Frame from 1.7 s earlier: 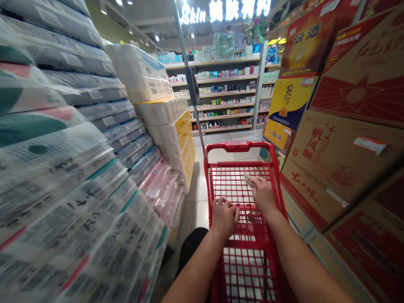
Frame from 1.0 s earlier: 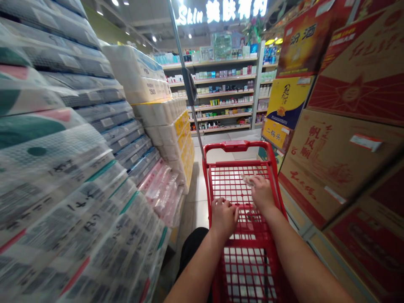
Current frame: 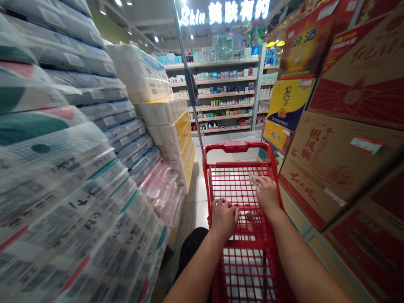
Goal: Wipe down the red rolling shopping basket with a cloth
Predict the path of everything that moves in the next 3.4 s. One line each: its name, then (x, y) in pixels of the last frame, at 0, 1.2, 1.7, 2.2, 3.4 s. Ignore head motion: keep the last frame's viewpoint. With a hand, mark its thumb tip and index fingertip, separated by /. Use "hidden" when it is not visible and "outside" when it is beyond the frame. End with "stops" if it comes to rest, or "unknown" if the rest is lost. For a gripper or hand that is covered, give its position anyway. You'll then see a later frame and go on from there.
off-white cloth: (256, 180) (235, 185) (236, 184) (242, 182) (250, 181)
right hand: (257, 187)/(251, 180) (245, 194)/(234, 188) (247, 191)/(238, 185) (250, 189)/(241, 183) (251, 192)/(243, 185)

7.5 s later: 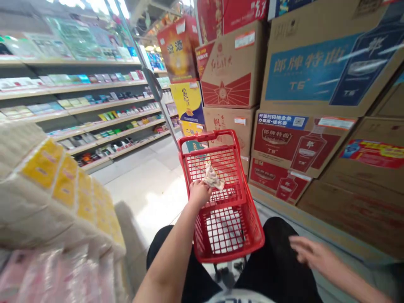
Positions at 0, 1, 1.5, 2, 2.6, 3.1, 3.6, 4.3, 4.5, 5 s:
off-white cloth: (213, 178) (222, 175) (223, 168) (231, 171) (233, 170) (222, 176) (231, 173) (225, 177) (226, 176) (232, 167)
left hand: (212, 187)/(210, 191) (222, 194)/(221, 196) (223, 195)/(222, 196) (224, 194)/(222, 196) (224, 194)/(221, 197) (222, 196)/(220, 198) (221, 191)/(219, 195) (222, 196)/(218, 199) (223, 185)/(223, 180) (227, 176)/(236, 170)
right hand: (296, 234)/(293, 228) (227, 183)/(218, 176) (224, 176)/(220, 170) (232, 176)/(227, 164) (230, 178)/(228, 171) (227, 181)/(221, 176) (232, 174)/(233, 163) (230, 177)/(230, 164) (234, 166)/(233, 161) (236, 167)/(237, 160)

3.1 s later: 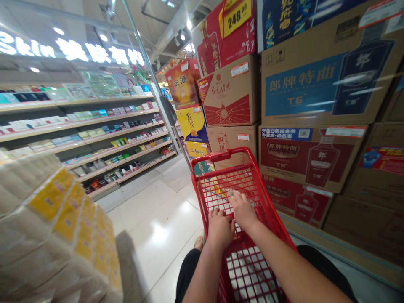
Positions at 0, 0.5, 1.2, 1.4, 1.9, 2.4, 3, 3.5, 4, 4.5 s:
red rolling shopping basket: (236, 226) (237, 224) (237, 222) (238, 221) (236, 221) (233, 217) (234, 216) (233, 214) stops
off-white cloth: (232, 196) (242, 192) (235, 197) (236, 196) (242, 185) (225, 177) (230, 178) (224, 170) (223, 164) (215, 169)
left hand: (234, 220)/(232, 223) (233, 214)/(231, 219) (234, 220)/(231, 224) (234, 207)/(233, 201) (237, 196)/(247, 189) (227, 182)/(233, 178) (236, 185)/(243, 178) (223, 177)/(229, 168) (226, 173)/(231, 165) (213, 178)/(219, 167)
right hand: (238, 202)/(231, 196) (243, 193)/(242, 181) (241, 196)/(239, 181) (244, 184)/(242, 179) (247, 185)/(247, 177) (242, 193)/(241, 192) (244, 193)/(242, 190) (243, 192)/(242, 188) stops

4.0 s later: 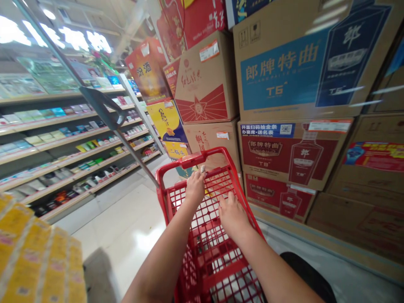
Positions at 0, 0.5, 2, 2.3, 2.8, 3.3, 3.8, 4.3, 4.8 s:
red rolling shopping basket: (210, 234) (210, 235) (210, 237) (209, 232) (209, 232) (210, 232) (216, 245) (221, 250) (225, 255)
off-white cloth: (199, 172) (189, 179) (194, 175) (197, 173) (209, 176) (199, 173) (201, 181) (197, 186) (200, 201)
left hand: (203, 183)/(209, 172) (186, 191)/(194, 177) (197, 188)/(204, 172) (200, 186)/(209, 174) (200, 187)/(210, 172) (196, 188)/(205, 172) (196, 194)/(208, 180) (195, 198)/(203, 185) (197, 218)/(205, 201)

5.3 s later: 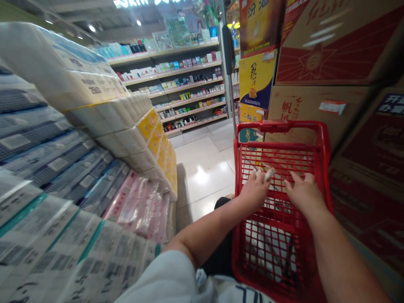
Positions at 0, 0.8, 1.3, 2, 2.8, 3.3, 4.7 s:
red rolling shopping basket: (278, 210) (274, 209) (268, 194) (269, 184) (271, 183) (272, 185) (275, 202)
off-white cloth: (266, 174) (255, 157) (256, 134) (257, 133) (277, 134) (271, 137) (272, 135)
left hand: (263, 187)/(268, 180) (259, 166)/(255, 147) (255, 141)/(259, 135) (264, 139)/(267, 134) (275, 147)/(283, 140) (276, 144)/(278, 135) (273, 145)/(281, 136)
right hand: (287, 180)/(291, 173) (285, 171)/(291, 164) (280, 176)/(283, 170) (281, 177)/(284, 169) (282, 168)/(285, 174) (290, 162)/(294, 169) (284, 156)/(288, 157)

